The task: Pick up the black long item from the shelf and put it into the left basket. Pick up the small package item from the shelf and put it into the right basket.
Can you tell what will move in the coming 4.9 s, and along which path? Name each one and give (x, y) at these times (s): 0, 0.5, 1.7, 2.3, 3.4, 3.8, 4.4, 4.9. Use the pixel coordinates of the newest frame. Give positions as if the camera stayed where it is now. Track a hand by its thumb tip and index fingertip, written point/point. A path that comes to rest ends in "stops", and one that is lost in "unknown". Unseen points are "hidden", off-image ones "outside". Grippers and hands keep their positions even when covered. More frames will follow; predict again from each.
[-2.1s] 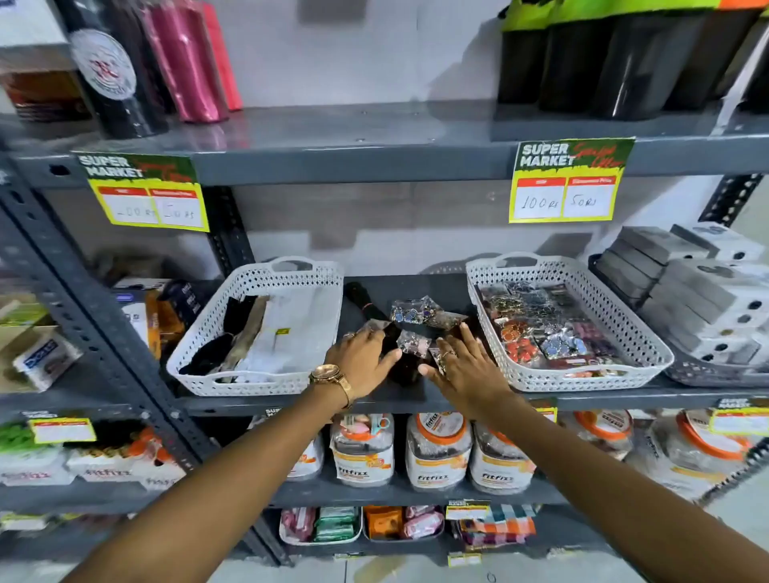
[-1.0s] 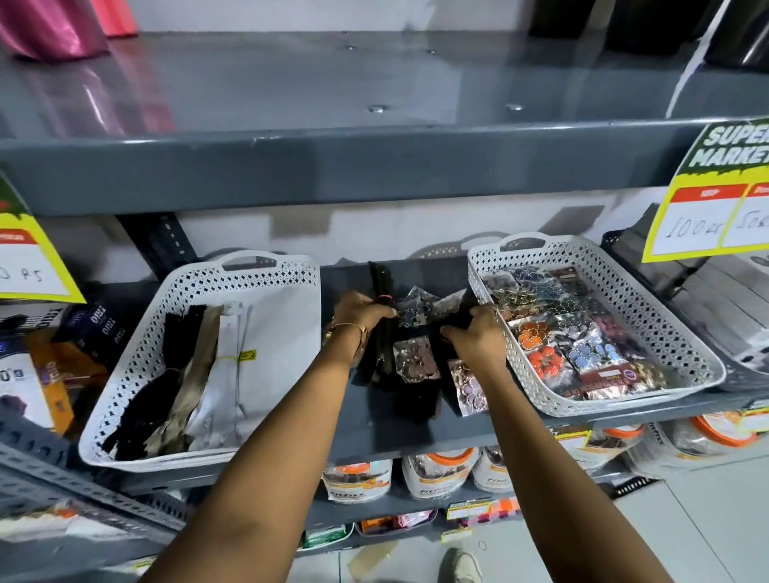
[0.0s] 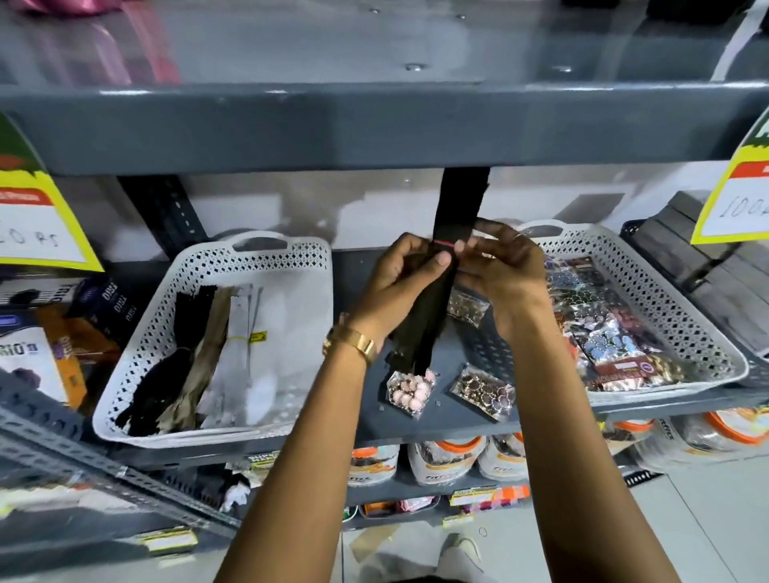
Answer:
black zipper bundle: (435, 282) (346, 301) (380, 337) (354, 337) stops
dark brown zipper bundle: (454, 246) (359, 256) (400, 326) stops
packet of pink buttons: (410, 391) (410, 391) (410, 391) (467, 352) (455, 343) (452, 341) (465, 345) (462, 344)
packet of dark-rimmed buttons: (483, 392) (483, 392) (483, 392) (479, 369) (490, 338) (494, 328) (521, 329) (551, 329)
packet of blue buttons: (430, 297) (430, 297) (430, 297) (430, 297) (459, 303) (471, 305) hidden hidden
packet of gold buttons: (467, 308) (467, 308) (467, 308) (467, 308) (492, 315) (491, 308) hidden hidden
left hand: (443, 264)/(441, 265) (354, 247)/(362, 249) (382, 318)/(373, 315) (419, 344)/(406, 314) (488, 313)/(482, 297) (453, 289)/(443, 276) (438, 339)/(448, 310) (572, 285)/(583, 260)
right hand: (455, 257)/(461, 231) (388, 339)/(381, 318) (417, 296)/(427, 271) (470, 376)/(482, 335) (469, 355)/(481, 320) (504, 333)/(497, 313) (470, 299)/(473, 278) (618, 268)/(631, 255)

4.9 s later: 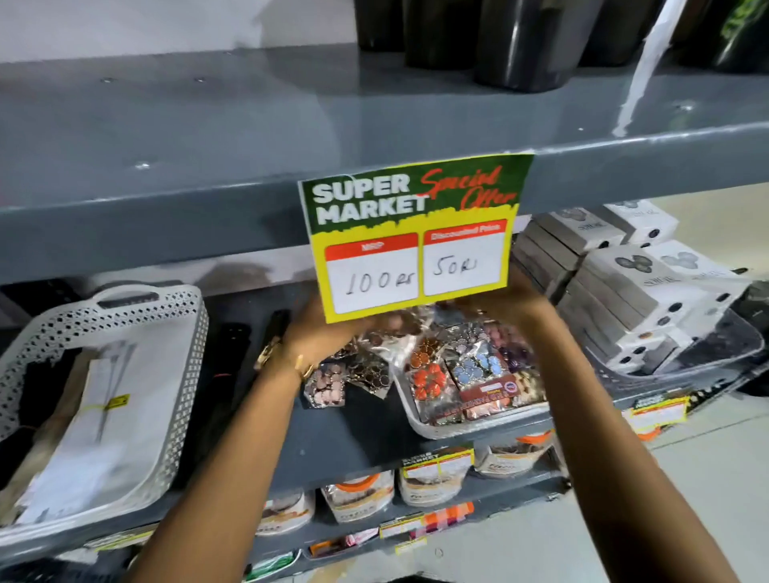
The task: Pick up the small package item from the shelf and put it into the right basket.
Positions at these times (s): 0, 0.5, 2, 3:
packet of pink buttons: (324, 385) (324, 385) (282, 336) hidden
packet of dark-rimmed buttons: (370, 373) (430, 394) stops
left hand: (395, 323)/(405, 295) (444, 394)/(453, 323) (295, 334)/(287, 320) (422, 338)/(419, 328)
right hand: (448, 298)/(454, 285) (481, 374)/(492, 337) (344, 352)/(347, 329) (459, 330)/(463, 309)

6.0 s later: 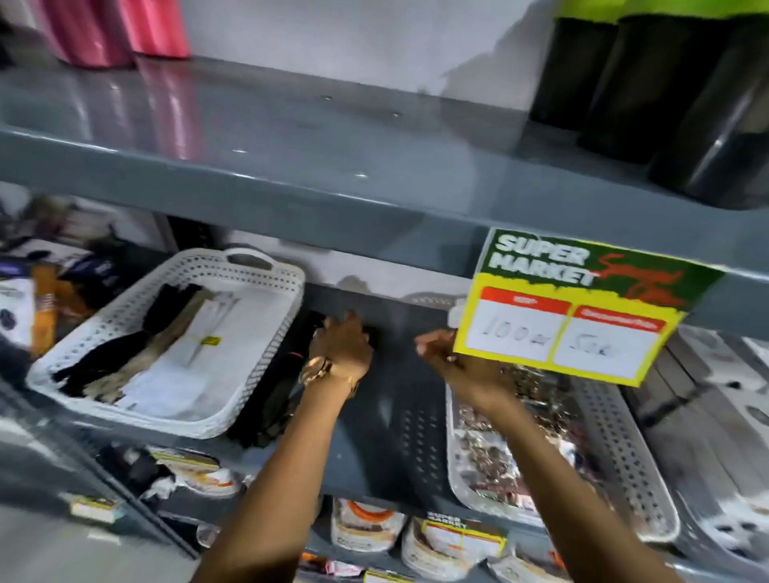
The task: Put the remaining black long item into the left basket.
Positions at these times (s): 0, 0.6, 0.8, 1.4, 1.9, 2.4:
black zipper bundle: (274, 385) (315, 344) (322, 355) (219, 314) (220, 359) (224, 348)
dark brown zipper bundle: (300, 391) (347, 357) (341, 368) (261, 302) (235, 356) (241, 340)
left hand: (362, 337)/(349, 319) (315, 395)/(314, 406) (300, 395)/(309, 380) (205, 306)/(228, 279) (203, 365)/(232, 336) (206, 357)/(233, 331)
right hand: (424, 354)/(426, 347) (328, 372)/(359, 377) (331, 376)/(357, 375) (267, 283)/(283, 268) (225, 369)/(246, 327) (207, 390)/(242, 335)

